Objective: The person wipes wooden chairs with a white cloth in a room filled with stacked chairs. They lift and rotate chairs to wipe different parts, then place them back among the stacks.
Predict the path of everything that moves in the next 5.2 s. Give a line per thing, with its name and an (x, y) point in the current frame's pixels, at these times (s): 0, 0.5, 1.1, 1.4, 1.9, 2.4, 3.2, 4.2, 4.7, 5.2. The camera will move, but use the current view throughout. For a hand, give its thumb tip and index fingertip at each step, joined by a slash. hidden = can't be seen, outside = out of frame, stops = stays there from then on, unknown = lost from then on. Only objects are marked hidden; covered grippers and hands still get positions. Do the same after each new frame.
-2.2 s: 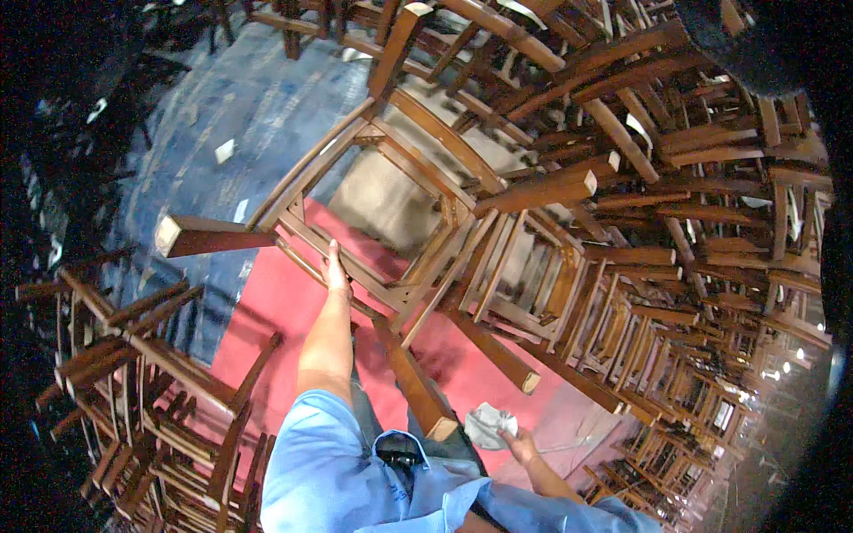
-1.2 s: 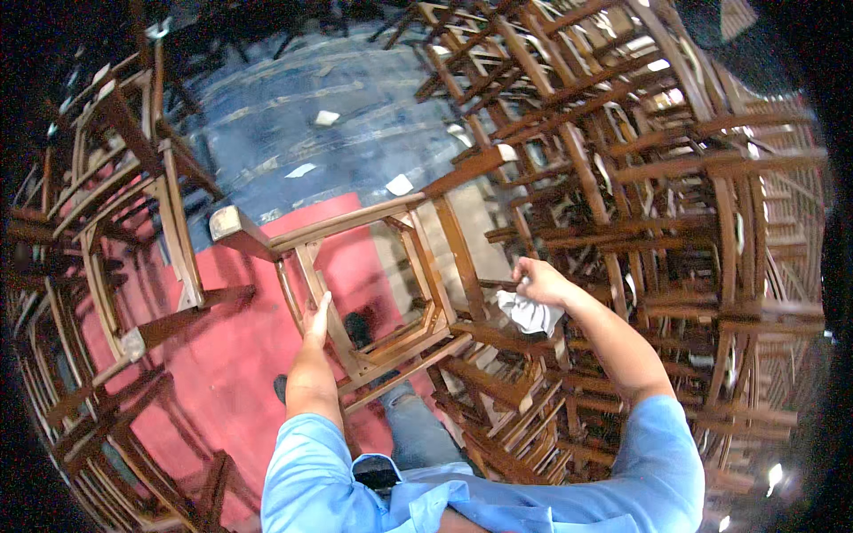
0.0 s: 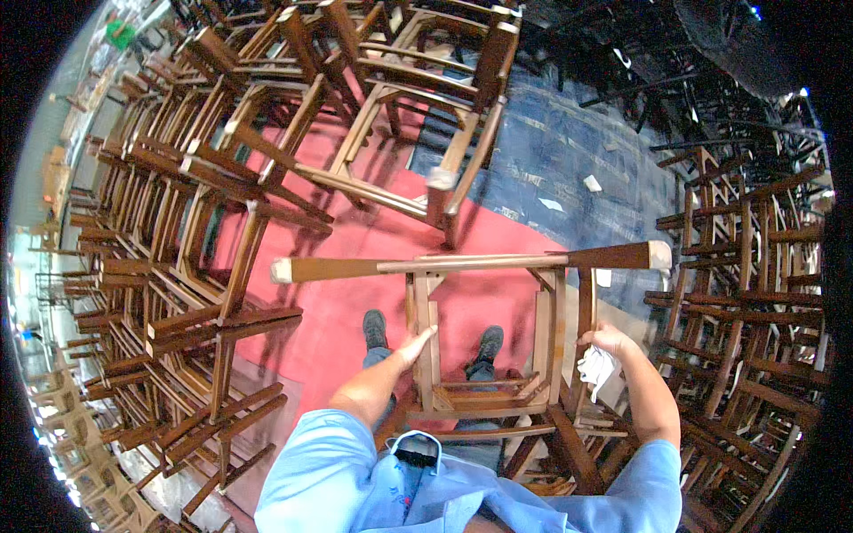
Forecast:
white cloth: (594, 368) (500, 363) (428, 343) (427, 338) (444, 381) (457, 421) outside (554, 486) stops
brown wooden chair frame: (486, 340) (365, 303) (328, 261) (327, 258) (313, 267) (298, 356) stops
brown wooden chair frame: (545, 453) (545, 453) (545, 453) (545, 453) (545, 453) (545, 453) (545, 453) (536, 430) (530, 424) (512, 432)
left hand: (437, 325)/(427, 325) (345, 282)/(333, 276) (317, 244)/(310, 243) (319, 240)/(310, 242) (310, 242)/(299, 233) (291, 351)/(287, 344) (359, 414)/(357, 409) (484, 444)/(471, 430) (497, 426)/(484, 415) (470, 425)/(462, 418)
right hand: (580, 340)/(578, 338) (483, 331)/(490, 328) (425, 312)/(428, 313) (427, 305)/(429, 306) (460, 350)/(469, 357) (417, 429)/(425, 428) outside (580, 469)/(586, 465) (575, 465)/(586, 455) (563, 468)/(566, 458)

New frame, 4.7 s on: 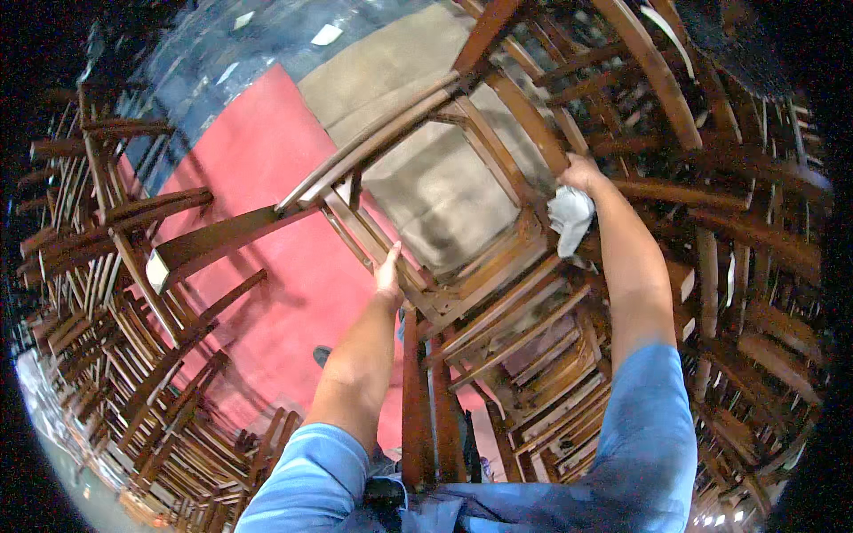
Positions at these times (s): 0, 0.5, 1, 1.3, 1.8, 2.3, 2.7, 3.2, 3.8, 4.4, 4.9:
white cloth: (570, 217) (563, 227) (540, 298) (477, 364) (406, 439) (367, 462) (355, 455) (429, 437) (453, 499) outside (589, 451)
brown wooden chair frame: (433, 200) (405, 235) (351, 358) (316, 421) (281, 441) (256, 438) (252, 434) (228, 435) stops
left hand: (397, 244)/(390, 245) (362, 277)/(367, 273) (332, 385)/(333, 368) (303, 433)/(305, 417) (262, 439)/(257, 423) (244, 431)/(241, 418) (232, 421)/(230, 409) (259, 465)/(255, 460) (307, 489)/(307, 483) (343, 472)/(340, 465) (463, 469)/(459, 460)
right hand: (558, 182)/(564, 157) (536, 204)/(531, 187) (513, 278)/(504, 263) (449, 342)/(449, 332) (381, 422)/(378, 408) (348, 441)/(347, 430) (330, 433)/(334, 425) (435, 433)/(443, 428) (472, 498)/(473, 493) outside (612, 433)/(614, 432)

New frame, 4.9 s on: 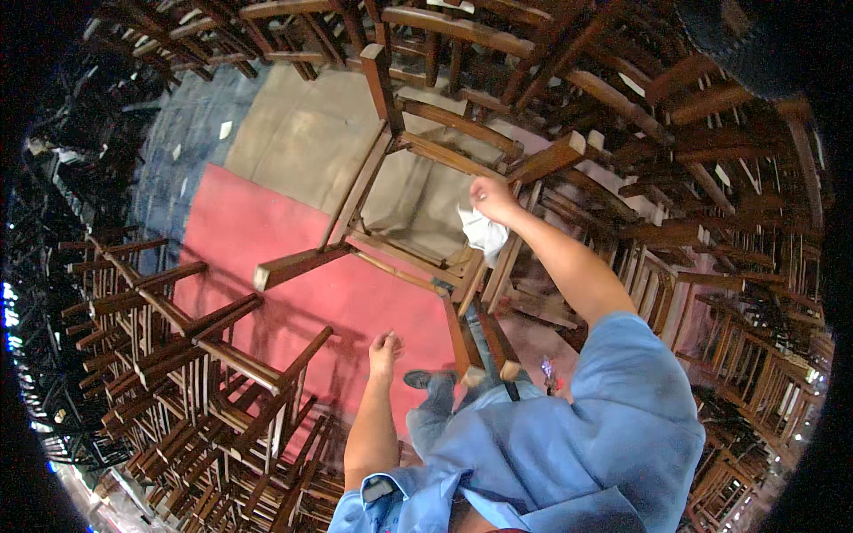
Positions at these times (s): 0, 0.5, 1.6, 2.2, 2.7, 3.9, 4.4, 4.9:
white cloth: (482, 232) (495, 155) (505, 169) (486, 322) (457, 390) (610, 427) (638, 456) (703, 328)
brown wooden chair frame: (420, 207) (422, 208) (421, 283) (400, 398) (374, 423) (333, 423) stops
left hand: (394, 335)/(395, 333) (404, 258)/(403, 262) (410, 327)/(409, 323) (389, 421)/(380, 424) (358, 436)/(348, 434) (464, 471)/(458, 468) (528, 458)/(519, 451) (562, 363)/(554, 361)
right hand: (478, 196)/(480, 194) (469, 137)/(471, 126) (468, 167)/(456, 161) (447, 320)/(436, 313) (428, 379)/(419, 367) (618, 414)/(619, 411) (652, 444)/(652, 443) (709, 294)/(708, 291)

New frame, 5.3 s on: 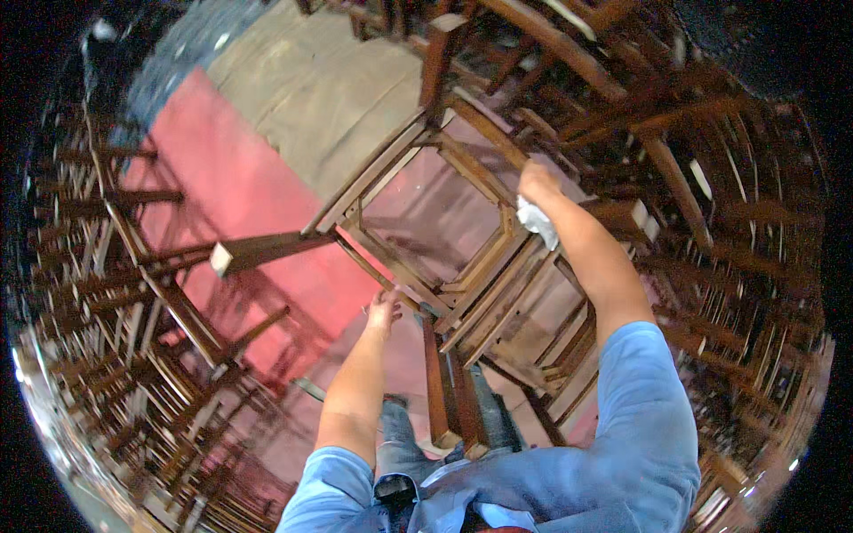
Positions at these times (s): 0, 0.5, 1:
white cloth: (536, 221) (548, 196) (528, 212)
left hand: (397, 290)/(390, 290) (406, 255)/(395, 258) (390, 278)/(380, 276)
right hand: (526, 184)/(529, 175) (523, 174)/(522, 163) (511, 191)/(510, 176)

